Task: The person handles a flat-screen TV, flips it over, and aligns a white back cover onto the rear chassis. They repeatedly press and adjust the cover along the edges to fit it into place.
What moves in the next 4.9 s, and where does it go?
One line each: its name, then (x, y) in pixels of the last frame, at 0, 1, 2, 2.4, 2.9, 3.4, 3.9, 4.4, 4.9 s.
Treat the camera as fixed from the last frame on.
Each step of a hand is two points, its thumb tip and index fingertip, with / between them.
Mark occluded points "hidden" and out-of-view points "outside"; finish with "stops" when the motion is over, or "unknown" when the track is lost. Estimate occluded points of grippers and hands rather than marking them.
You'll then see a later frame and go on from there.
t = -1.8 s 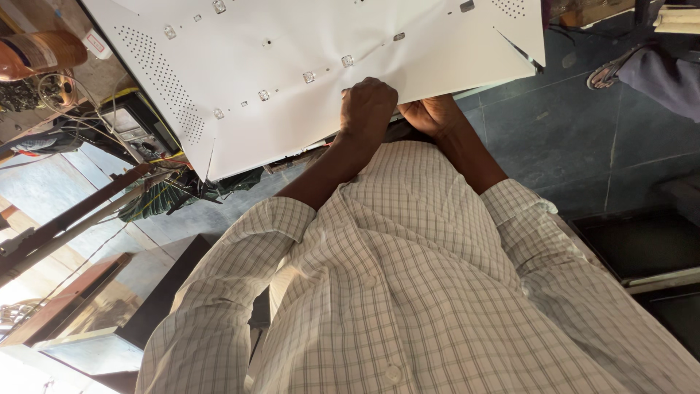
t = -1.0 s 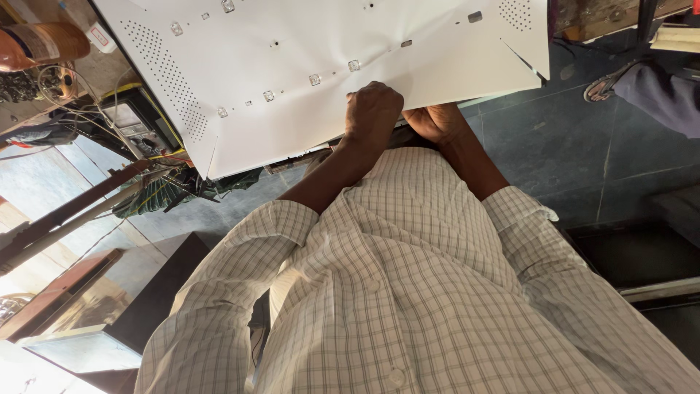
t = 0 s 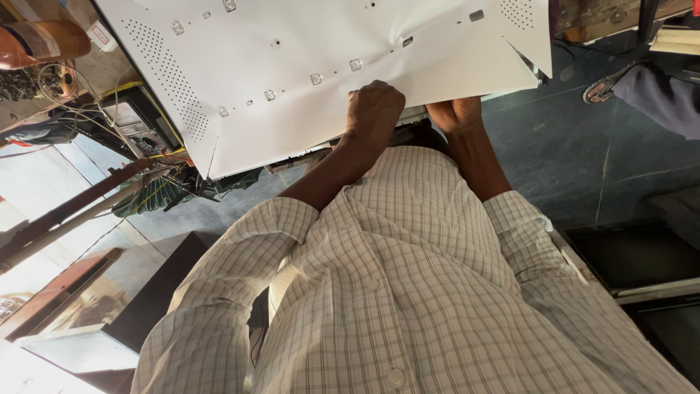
white perforated TV cover sheet: (320, 57) (307, 61) (287, 52) (330, 45) (329, 56) (328, 56) (326, 63) (305, 70) (268, 75)
left hand: (377, 110)/(381, 108) (337, 115)/(341, 107) (377, 74)/(370, 71) (362, 123)/(360, 120) (347, 129)/(353, 127) (347, 128)/(352, 127) (320, 133)/(320, 129) (317, 130)/(321, 133) (309, 113)/(312, 108)
right hand: (456, 67)/(447, 67) (392, 87)/(390, 85) unknown

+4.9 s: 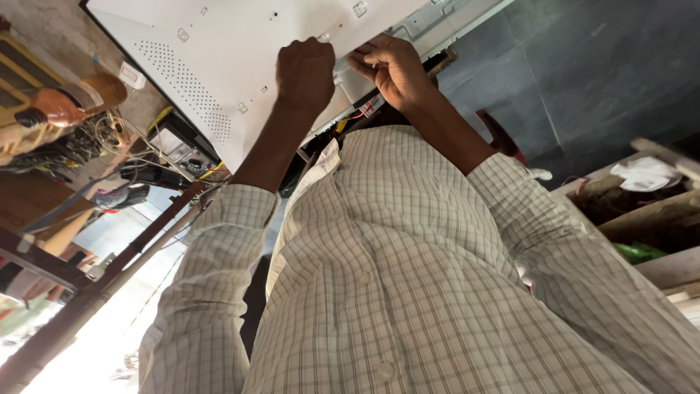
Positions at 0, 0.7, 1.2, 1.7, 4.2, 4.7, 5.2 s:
white perforated TV cover sheet: (268, 38) (245, 34) (248, 27) (252, 20) hidden hidden hidden
thin black wire: hidden hidden hidden hidden (386, 44) (379, 42) (372, 40)
left hand: (321, 70)/(323, 63) (333, 61)/(321, 58) stops
right hand: (368, 55)/(354, 42) (379, 28)/(377, 34) (363, 33)/(364, 41) (357, 23)/(363, 32) (377, 79)/(385, 71) (373, 87)/(380, 95) (369, 35)/(368, 39)

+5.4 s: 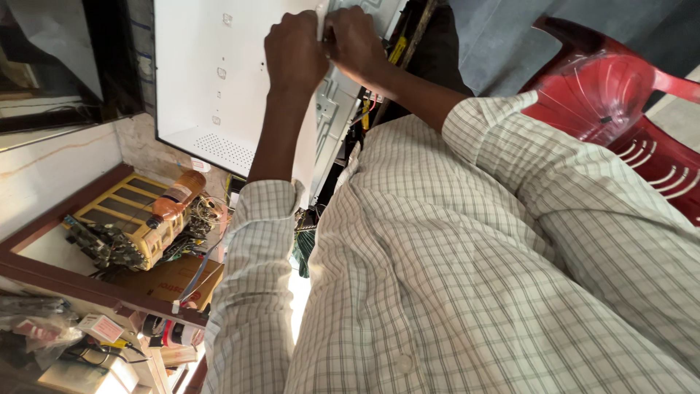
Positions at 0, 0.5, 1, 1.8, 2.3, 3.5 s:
white perforated TV cover sheet: (233, 60) (231, 70) (229, 69) (229, 72) stops
thin black wire: (326, 41) (323, 57) (324, 59) (326, 61) (331, 58) hidden
left hand: (314, 43)/(310, 30) (311, 43)/(306, 28) (308, 42)/(306, 32) (308, 38)/(306, 31) (309, 39)/(306, 30) (316, 61)/(306, 63)
right hand: (332, 36)/(331, 42) (326, 34)/(328, 41) (330, 38)/(328, 46) (336, 36)/(331, 30) (366, 35)/(364, 27) (371, 75)/(373, 51)

